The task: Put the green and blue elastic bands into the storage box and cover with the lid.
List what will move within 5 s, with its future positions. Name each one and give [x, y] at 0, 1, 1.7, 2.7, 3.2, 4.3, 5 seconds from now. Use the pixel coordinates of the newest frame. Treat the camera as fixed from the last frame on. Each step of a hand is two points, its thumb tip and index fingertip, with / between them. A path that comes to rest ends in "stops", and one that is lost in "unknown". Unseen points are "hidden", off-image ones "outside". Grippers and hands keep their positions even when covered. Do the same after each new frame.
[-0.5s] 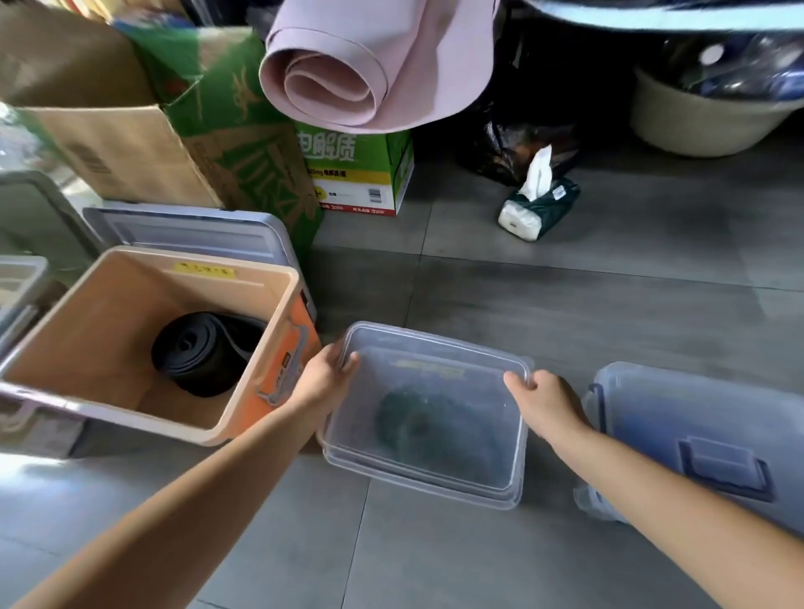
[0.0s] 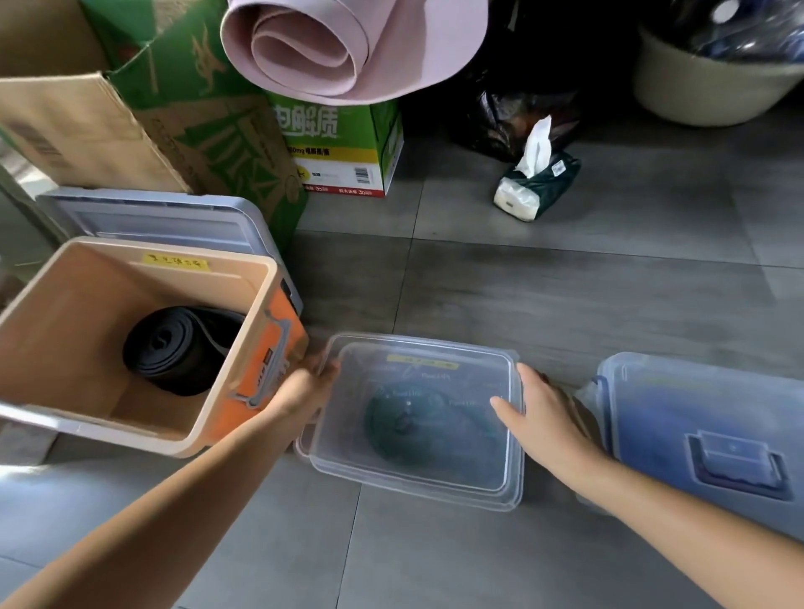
clear plastic lid: [416, 412] [438, 414] [453, 417] stops
blue-gray lid with handle: [170, 224] [170, 224] [170, 224] [170, 220] [86, 287] [219, 366] [251, 364]
left hand: [337, 353]/[334, 346] [352, 395]/[349, 396] [419, 408]/[403, 371] [33, 176]/[47, 189] outside [28, 347]/[21, 368] [31, 354]/[10, 371]
right hand: [497, 389]/[516, 372] [514, 433]/[527, 451] [471, 474]/[495, 364] [222, 206]/[257, 230] [142, 307]/[181, 306] [249, 373]/[285, 384] [293, 365]/[341, 352]

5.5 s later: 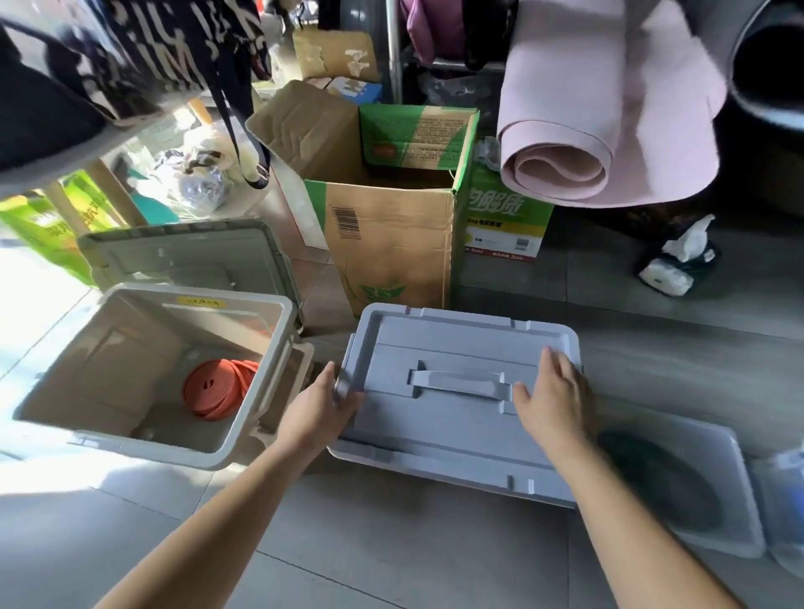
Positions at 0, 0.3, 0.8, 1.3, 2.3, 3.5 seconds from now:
blue-gray lid with handle: [457, 396] [478, 370] stops
gray-green lid with white handle: [191, 260] [191, 260] [191, 260] [194, 267] [169, 374] [225, 350]
left hand: [357, 387]/[333, 360] [242, 392]/[219, 359] [96, 281]/[90, 273] [106, 237]/[111, 251] [37, 405]/[28, 393] [125, 324]/[115, 339]
right hand: [522, 379]/[549, 350] [369, 363]/[381, 327] [264, 271]/[295, 247] [254, 228]/[286, 219] [233, 452]/[238, 429] [303, 357]/[322, 359]

